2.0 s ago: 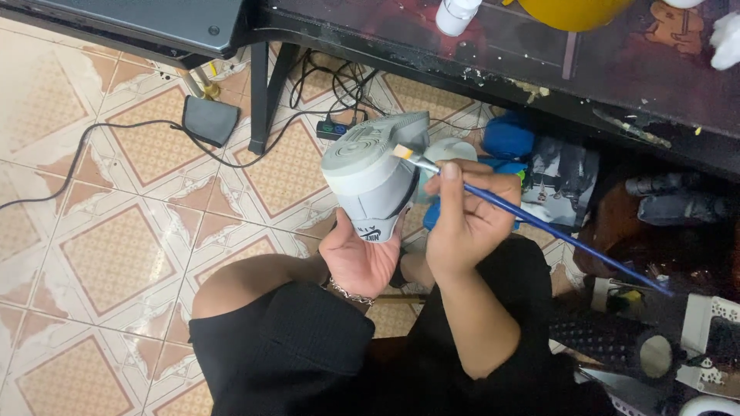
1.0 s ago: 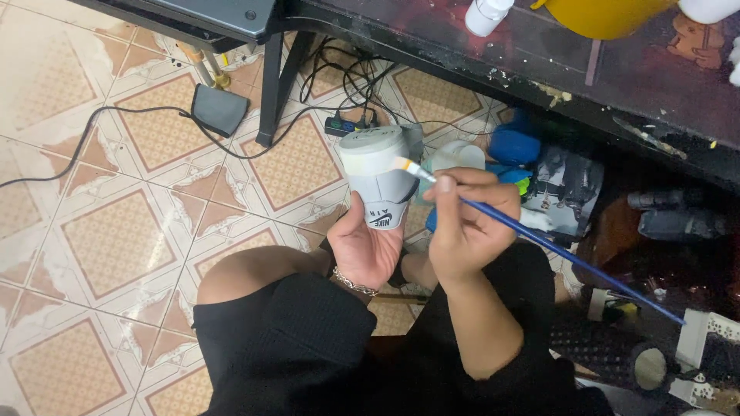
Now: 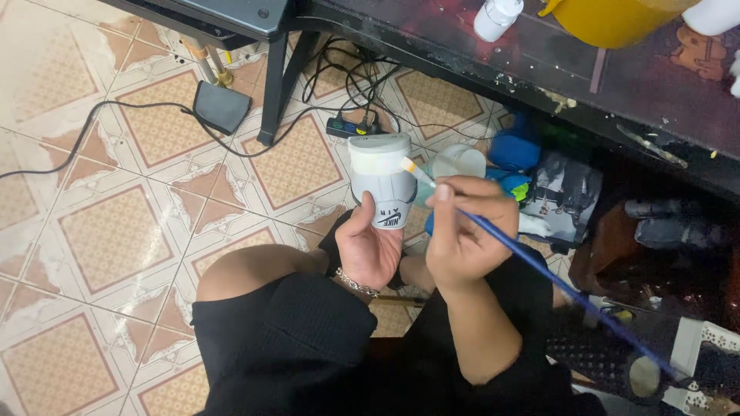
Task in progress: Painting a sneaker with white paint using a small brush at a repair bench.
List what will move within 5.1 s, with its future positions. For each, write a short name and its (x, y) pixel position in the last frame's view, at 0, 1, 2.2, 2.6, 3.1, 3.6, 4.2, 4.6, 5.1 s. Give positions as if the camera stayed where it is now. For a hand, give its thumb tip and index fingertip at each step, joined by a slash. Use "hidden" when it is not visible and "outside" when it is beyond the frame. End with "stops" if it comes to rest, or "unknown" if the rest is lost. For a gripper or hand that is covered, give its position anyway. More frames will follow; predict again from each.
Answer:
white and grey Nike sneaker: (382, 177) (374, 172) (376, 172) (375, 172) (375, 174) (372, 172) (383, 210) stops
blue-handled paintbrush: (541, 269) (518, 278) (525, 283) (518, 289) (534, 280) (591, 269) outside outside outside
left hand: (368, 189)/(383, 167) (380, 191)/(389, 168) (386, 190)/(392, 172) (386, 191)/(393, 173) (386, 187)/(392, 173) (385, 180)/(392, 186) (389, 180)/(383, 203) (386, 183)/(386, 203) (386, 187)/(388, 199)
right hand: (436, 183)/(445, 205) (418, 189)/(432, 211) (422, 187)/(436, 206) (412, 188)/(429, 208) (436, 177)/(444, 200) (506, 185)/(528, 210) outside outside outside

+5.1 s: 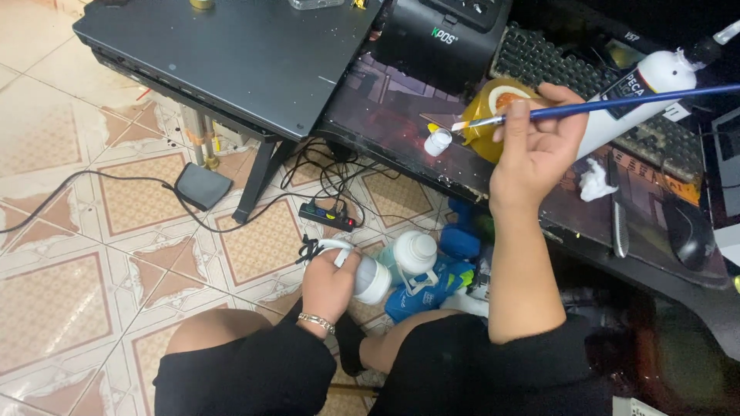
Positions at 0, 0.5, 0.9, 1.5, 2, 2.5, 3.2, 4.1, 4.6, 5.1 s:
white and grey Nike sneaker: (358, 275) (349, 263) (344, 267) (338, 267) stops
blue-handled paintbrush: (595, 106) (532, 281) (466, 322) (464, 314) (450, 352) (432, 358) (418, 372) (438, 355) (447, 343) (455, 331)
left hand: (358, 253)/(358, 265) (358, 246)/(345, 267) (349, 243)/(348, 254) (346, 242)/(346, 251) (344, 238)/(345, 249) (347, 232)/(322, 259) (347, 233)/(324, 261) (347, 233)/(322, 261) (348, 236)/(323, 262) (350, 238)/(318, 263)
right hand: (520, 101)/(544, 91) (485, 244)/(495, 262) (401, 286)/(415, 298) (400, 277)/(401, 298) (366, 301)/(378, 320) (360, 308)/(374, 313) (348, 316)/(360, 321) (368, 303)/(381, 311) (372, 301)/(383, 306) (380, 293)/(392, 300)

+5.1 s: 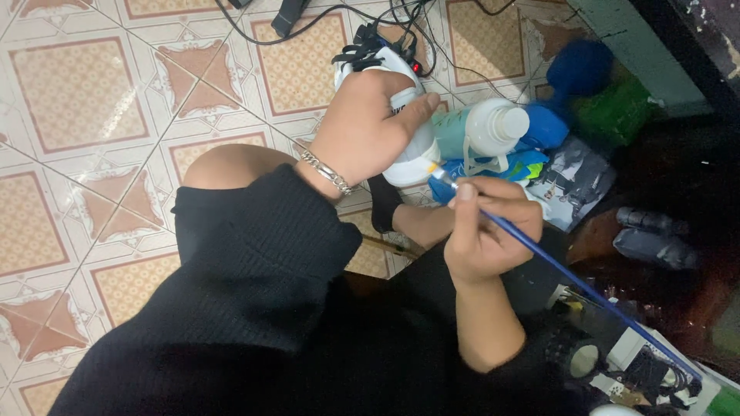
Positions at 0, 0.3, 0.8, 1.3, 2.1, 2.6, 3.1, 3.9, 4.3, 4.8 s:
blue-handled paintbrush: (563, 272) (565, 273) (572, 264) (573, 264) (585, 244) (588, 245) (579, 267) (460, 300) (464, 299) (455, 300)
left hand: (437, 95)/(384, 122) (438, 96)/(384, 121) (439, 99)/(387, 128) (439, 101)/(389, 131) (441, 103)/(393, 134) (436, 100)/(385, 130) (433, 88)/(386, 124) (421, 78)/(380, 117) stops
right hand: (465, 188)/(478, 203) (465, 190)/(479, 205) (476, 188)/(489, 204) (471, 188)/(485, 204) (492, 178)/(502, 197) (487, 178)/(497, 193) (482, 189)/(495, 203) (401, 212)/(412, 224) (396, 209)/(408, 220) (391, 202)/(405, 217)

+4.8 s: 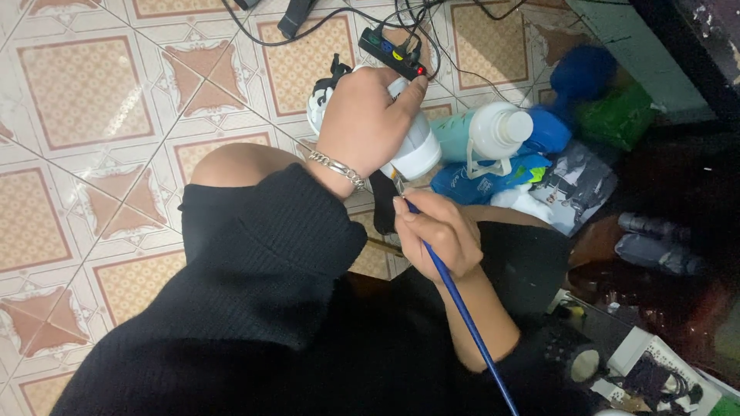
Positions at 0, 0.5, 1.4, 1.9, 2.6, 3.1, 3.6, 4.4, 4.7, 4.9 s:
white and grey Nike sneaker: (401, 132) (401, 132) (399, 132) (404, 132) (405, 133) (405, 131) (414, 128) (425, 134) (421, 130) (417, 131)
blue-handled paintbrush: (458, 300) (462, 297) (509, 296) (570, 276) (474, 300) (533, 296) (595, 255) (620, 233) (607, 275) (580, 288)
left hand: (423, 78)/(384, 117) (423, 78)/(382, 116) (422, 80)/(379, 113) (428, 86)/(385, 119) (427, 83)/(380, 115) (428, 83)/(379, 114) (433, 91)/(397, 124) (441, 106)/(418, 141) (434, 100)/(414, 136) (431, 99)/(410, 134)
right hand: (396, 202)/(409, 217) (398, 200)/(412, 215) (446, 196)/(458, 210) (465, 187)/(480, 202) (410, 205)/(422, 220) (437, 207)/(454, 220) (483, 182)/(488, 199) (509, 177)/(518, 195) (487, 185)/(495, 207) (449, 199)/(468, 225)

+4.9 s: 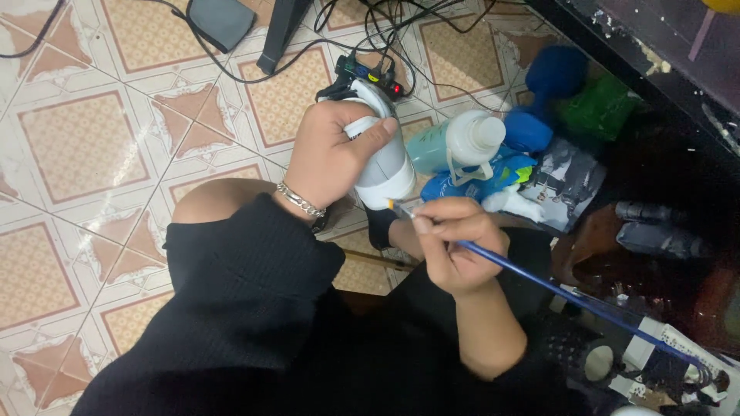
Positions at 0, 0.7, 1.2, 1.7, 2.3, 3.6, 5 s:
white and grey Nike sneaker: (379, 150) (376, 149) (372, 151) (377, 151) (377, 153) (407, 117) (399, 113)
blue-handled paintbrush: (546, 283) (561, 280) (550, 278) (564, 248) (591, 251) outside (529, 235)
left hand: (387, 119)/(372, 154) (380, 111)/(374, 145) (378, 111)/(377, 137) (384, 111)/(381, 144) (381, 120)/(383, 139) (397, 139)/(391, 141) (374, 123)/(369, 145)
right hand: (415, 211)/(435, 234) (442, 195)/(454, 222) (431, 189)/(437, 213) (455, 187)/(468, 211) (500, 168)/(504, 195) outside (423, 195)/(439, 213)

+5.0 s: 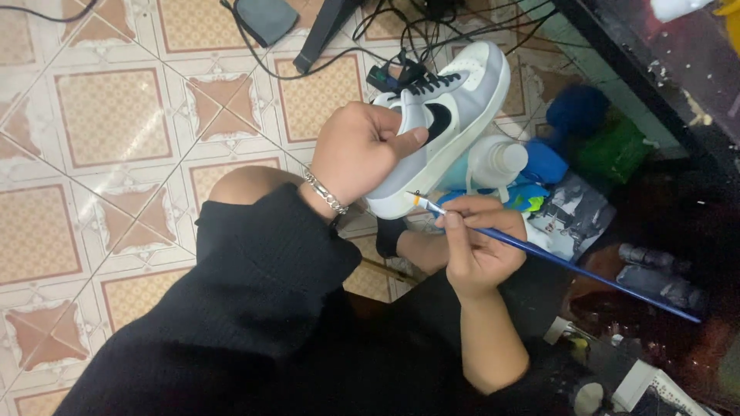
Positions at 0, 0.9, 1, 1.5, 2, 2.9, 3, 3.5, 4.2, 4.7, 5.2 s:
blue-handled paintbrush: (553, 258) (554, 279) (544, 284) (545, 290) (547, 278) (567, 263) (562, 267) (568, 281) (550, 291) (509, 313) (528, 310)
right hand: (454, 207)/(467, 226) (444, 209)/(456, 232) (432, 213)/(447, 237) (428, 217)/(441, 238) (435, 210)/(447, 232) (468, 199)/(476, 218) (458, 204)/(467, 222) (461, 203)/(469, 224) (437, 218)/(449, 242) (415, 229)/(427, 252) (417, 226)/(427, 247)

